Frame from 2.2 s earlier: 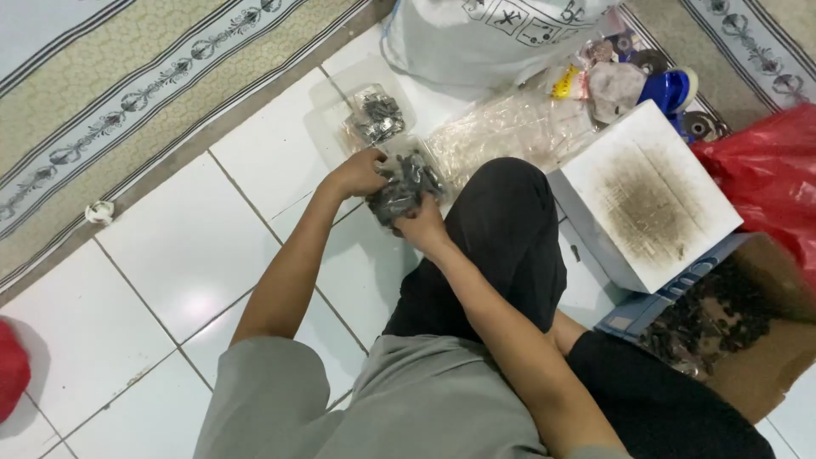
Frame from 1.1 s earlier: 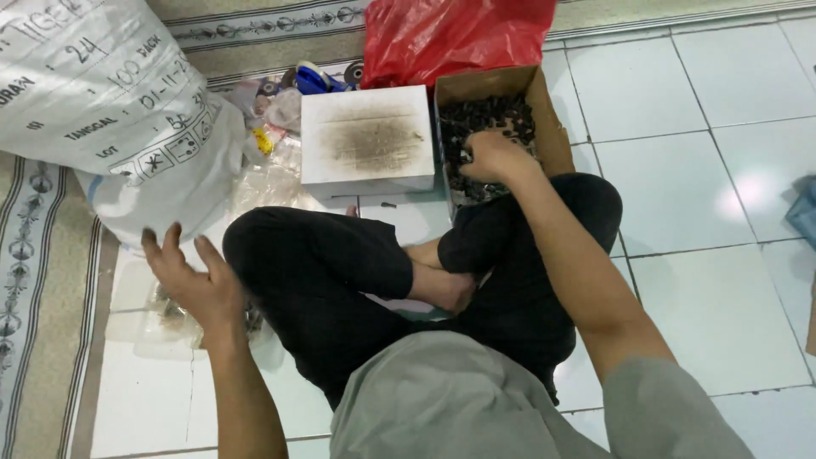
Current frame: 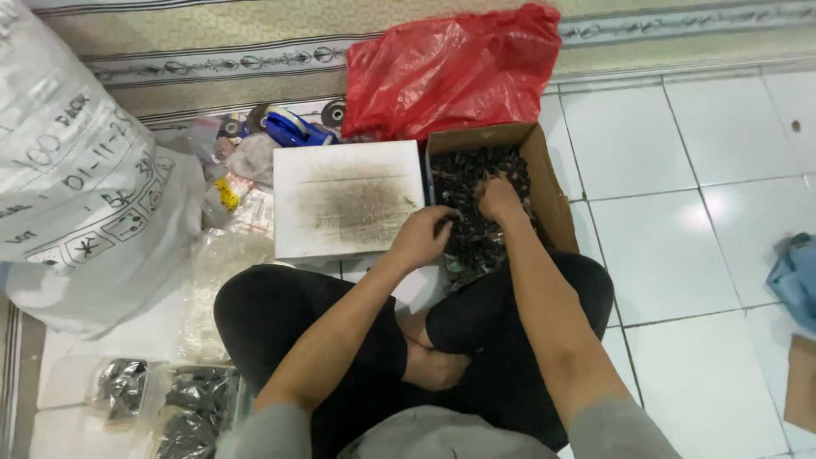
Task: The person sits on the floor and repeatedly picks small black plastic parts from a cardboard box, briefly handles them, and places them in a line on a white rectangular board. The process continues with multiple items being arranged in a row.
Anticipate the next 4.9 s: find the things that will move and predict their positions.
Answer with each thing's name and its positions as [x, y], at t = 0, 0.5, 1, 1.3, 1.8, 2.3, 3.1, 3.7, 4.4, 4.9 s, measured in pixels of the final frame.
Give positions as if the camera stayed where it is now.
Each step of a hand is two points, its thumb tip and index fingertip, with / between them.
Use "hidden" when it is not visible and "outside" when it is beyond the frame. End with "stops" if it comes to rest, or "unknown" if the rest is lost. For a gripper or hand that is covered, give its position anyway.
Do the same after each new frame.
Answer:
left hand: [449, 222]/[456, 209] [452, 219]/[453, 210] [452, 216]/[457, 212] [457, 227]/[458, 227] [456, 223]/[459, 217] [449, 191]/[453, 183] [432, 180]/[434, 178] [435, 182]/[433, 176] stops
right hand: [484, 195]/[482, 195] [452, 215]/[454, 213] [499, 193]/[504, 188] [479, 188]/[480, 184] [501, 199]/[500, 204] [484, 185]/[489, 182] [445, 178]/[446, 176] [443, 183]/[442, 180] stops

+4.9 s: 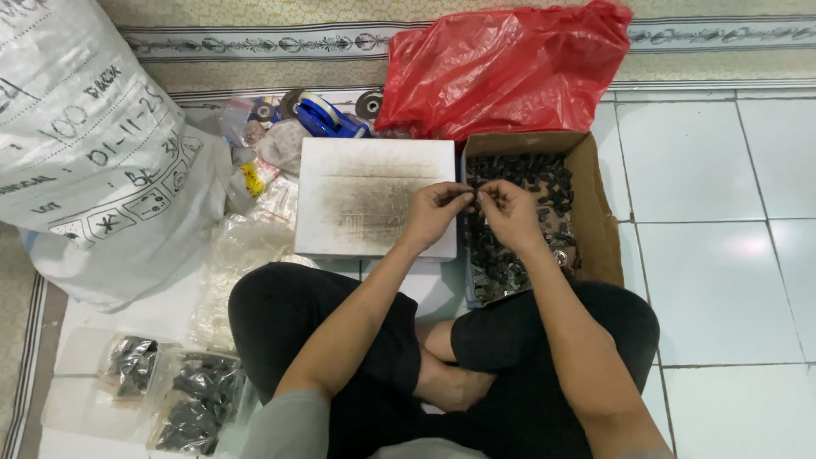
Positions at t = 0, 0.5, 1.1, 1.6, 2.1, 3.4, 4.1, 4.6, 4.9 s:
small black plastic part: [476, 191] [456, 178] [429, 166] stops
small black plastic part: hidden hidden hidden hidden hidden hidden [490, 234] [415, 242] [423, 241]
left hand: [472, 196]/[473, 188] [452, 181]/[454, 175] [423, 180]/[424, 164] [424, 181]/[424, 165] [484, 222]/[488, 216] [488, 212]/[488, 214] [487, 234]/[490, 223] [416, 238]/[416, 225] [423, 238]/[424, 229]
right hand: [482, 194]/[478, 193] [458, 187]/[459, 179] [433, 170]/[433, 166] [446, 171]/[442, 159] [501, 209]/[499, 200] [494, 200]/[504, 206] [504, 234]/[513, 246] [488, 223]/[492, 220] [438, 231]/[438, 230]

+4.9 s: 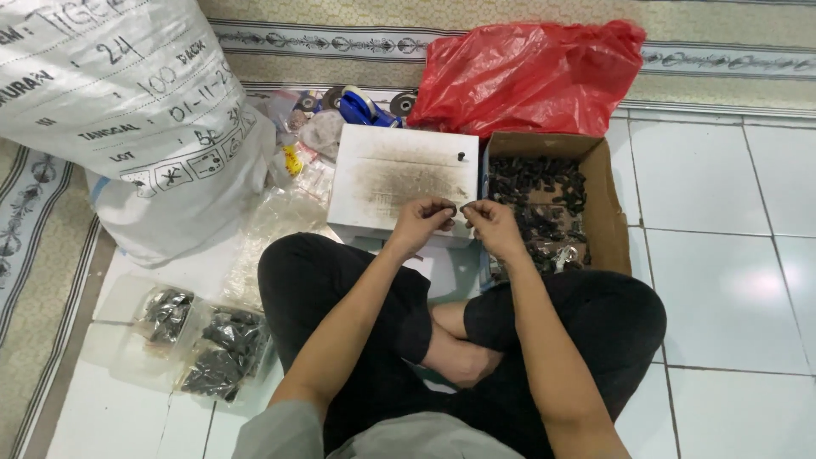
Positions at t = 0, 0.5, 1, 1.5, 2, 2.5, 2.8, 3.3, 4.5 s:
small black plastic part: [454, 209] [457, 203] [455, 203] [451, 197] [444, 153] stops
left hand: [452, 212]/[453, 205] [452, 209]/[454, 202] [451, 207]/[453, 200] [448, 200]/[451, 193] [434, 175]/[431, 155] [446, 180]/[439, 157] [447, 181]/[442, 157] [468, 178]/[463, 179] [521, 201]/[518, 202]
right hand: [465, 208]/[464, 209] [463, 204]/[459, 207] [462, 206]/[460, 208] [457, 201]/[456, 197] [450, 154]/[451, 151] [451, 157]/[454, 152] [453, 158]/[454, 153] [523, 155]/[530, 147] [539, 204]/[535, 209]

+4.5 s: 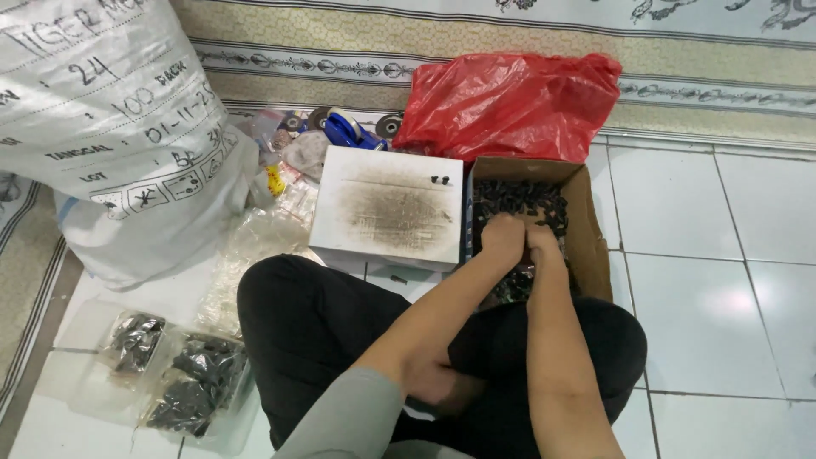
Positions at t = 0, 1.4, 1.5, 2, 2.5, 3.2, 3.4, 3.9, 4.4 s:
small black plastic part: hidden [444, 218] [436, 219] [444, 216] [443, 219] [428, 183] [423, 179] stops
left hand: [507, 228]/[505, 230] [439, 222]/[444, 210] [430, 223]/[434, 212] [430, 216]/[433, 204] [432, 220]/[438, 209] [407, 202]/[404, 183] [405, 206]/[397, 183] [412, 209]/[404, 182] [416, 209]/[408, 182]
right hand: [525, 229]/[521, 234] [480, 218]/[481, 214] [462, 221]/[460, 216] [449, 213]/[448, 214] [443, 218]/[443, 218] [428, 184]/[428, 178] [420, 178]/[419, 173] [419, 182]/[420, 178] [420, 185]/[418, 176]

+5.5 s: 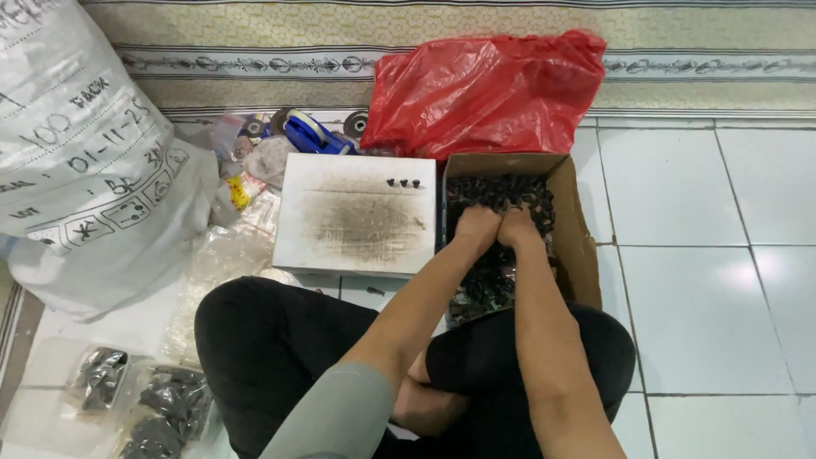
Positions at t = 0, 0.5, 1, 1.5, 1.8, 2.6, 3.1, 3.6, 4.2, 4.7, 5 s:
small black plastic part: hidden hidden hidden hidden hidden hidden hidden hidden [463, 205] [433, 217] [410, 211]
left hand: [488, 223]/[487, 228] [477, 223]/[478, 223] [485, 228]/[487, 231] [482, 211]/[484, 204] [482, 207]/[480, 204] [482, 194]/[481, 189] [483, 196]/[481, 192] [489, 203]/[490, 197] [456, 207]/[460, 198] [429, 218]/[431, 207] [405, 214]/[408, 204]
right hand: [502, 228]/[505, 225] [501, 223]/[505, 221] [489, 223]/[494, 232] [531, 213]/[527, 220] [523, 214]/[519, 219] [489, 226]/[486, 233] [536, 228]/[533, 233] [541, 241]/[539, 241] [494, 207]/[485, 209] [445, 217]/[440, 221] [425, 213]/[416, 217]

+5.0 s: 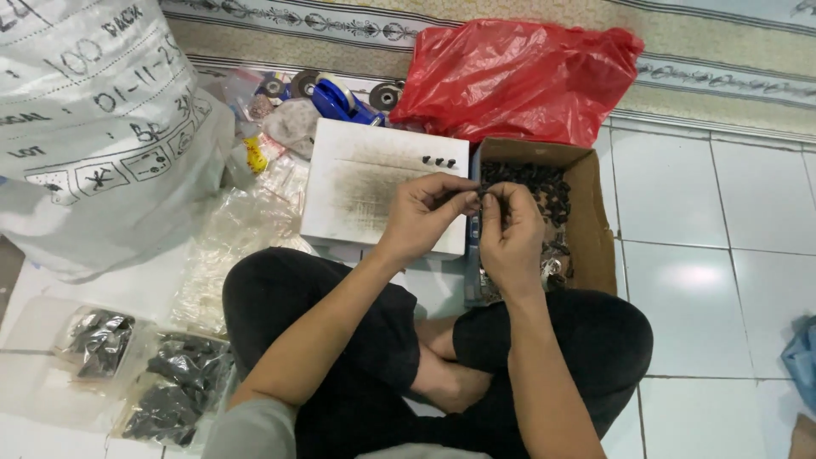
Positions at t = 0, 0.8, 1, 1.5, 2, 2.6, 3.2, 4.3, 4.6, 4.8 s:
small black plastic part: [482, 191] [448, 171] [410, 152] [371, 139] [379, 120] [405, 156] [411, 159] [418, 160] stops
left hand: [478, 194]/[481, 184] [441, 172]/[447, 156] [407, 155]/[410, 139] [376, 141]/[377, 125] [372, 141]/[365, 113] [375, 187]/[383, 181] [373, 195]/[378, 187] [429, 205]/[429, 186] [510, 221]/[518, 211] [517, 209]/[518, 210]
right hand: [497, 194]/[485, 198] [462, 167]/[456, 175] [425, 149]/[418, 157] [388, 136]/[385, 141] [395, 122]/[393, 113] [413, 157]/[415, 152] [418, 161]/[420, 155] [512, 224]/[520, 222] [508, 222]/[510, 221] [512, 223]/[511, 220]

